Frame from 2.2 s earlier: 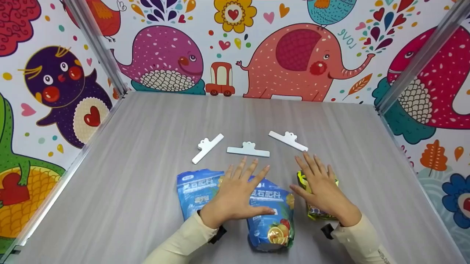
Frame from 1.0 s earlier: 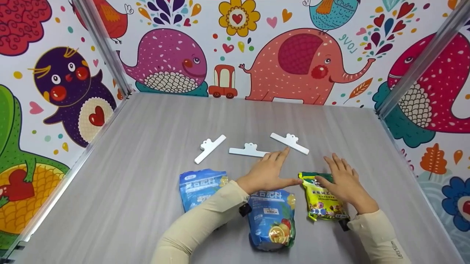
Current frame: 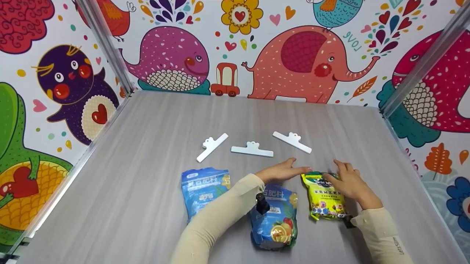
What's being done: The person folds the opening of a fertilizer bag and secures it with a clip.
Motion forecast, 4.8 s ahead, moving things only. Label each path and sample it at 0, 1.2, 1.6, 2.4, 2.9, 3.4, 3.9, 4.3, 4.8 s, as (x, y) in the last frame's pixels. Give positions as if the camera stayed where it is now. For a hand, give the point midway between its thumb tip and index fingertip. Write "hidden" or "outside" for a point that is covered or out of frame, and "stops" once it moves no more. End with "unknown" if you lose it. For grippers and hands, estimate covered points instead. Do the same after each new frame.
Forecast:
left hand: (302, 167) (309, 172) (313, 175) (314, 178) (312, 179) (312, 179) (311, 175) stops
right hand: (328, 172) (332, 174) (334, 174) (338, 172) (340, 170) (339, 172) stops

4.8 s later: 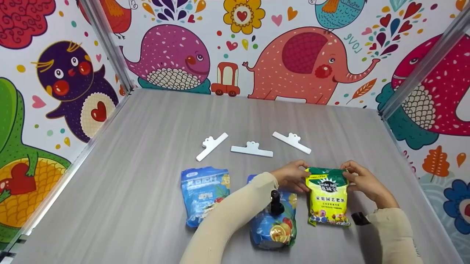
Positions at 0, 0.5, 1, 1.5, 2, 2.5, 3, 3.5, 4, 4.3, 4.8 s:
yellow and green fertilizer bag: (328, 197) (328, 197) (328, 195) (328, 192) (327, 187) (326, 182) (325, 178) (324, 176) (324, 173) stops
left hand: (310, 176) (310, 176) (310, 175) (311, 172) (312, 168) (311, 165) (311, 161) (311, 159) stops
right hand: (341, 175) (341, 174) (343, 173) (345, 171) (347, 168) (347, 166) (347, 163) stops

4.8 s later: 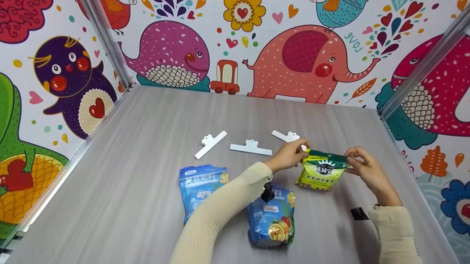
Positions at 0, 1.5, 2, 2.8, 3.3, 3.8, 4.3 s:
left hand: (309, 156) (311, 157) (315, 158) (319, 165) (316, 167) stops
right hand: (346, 160) (339, 163) (336, 164) (332, 166) (331, 168) stops

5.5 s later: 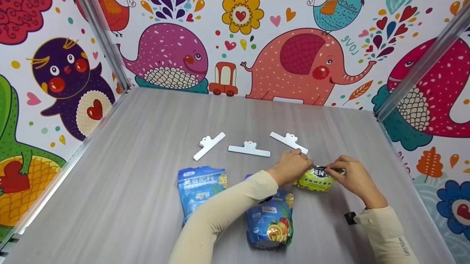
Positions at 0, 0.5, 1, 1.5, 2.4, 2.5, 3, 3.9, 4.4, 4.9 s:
left hand: (309, 171) (308, 172) (307, 171) (306, 171) (305, 171) (306, 173) (305, 174) (302, 177) stops

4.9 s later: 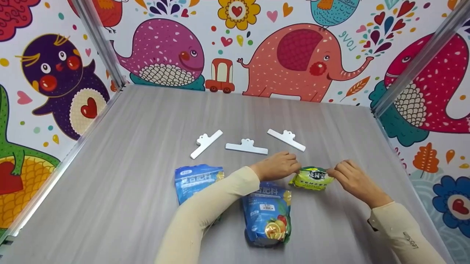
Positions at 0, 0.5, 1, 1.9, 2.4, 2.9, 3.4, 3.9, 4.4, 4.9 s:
left hand: (297, 174) (295, 172) (295, 172) (297, 175) (295, 172) (281, 160) (261, 143) (240, 132) (227, 125) (212, 124)

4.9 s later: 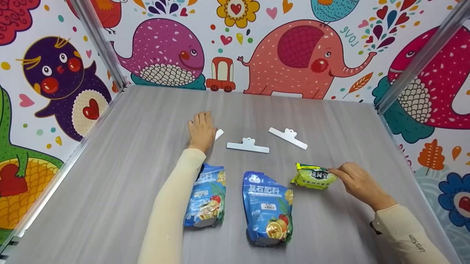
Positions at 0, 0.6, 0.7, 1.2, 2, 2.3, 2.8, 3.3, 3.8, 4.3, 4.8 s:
white plastic bag clip: (211, 140) (211, 140) (211, 140) (209, 140) (211, 140) (211, 140) (212, 139) (217, 137) (230, 134) (252, 133) (271, 138)
left hand: (213, 123) (207, 133) (206, 135) (206, 144) (209, 145) (208, 143) (209, 140) (215, 136) (229, 134) (250, 132) (269, 135)

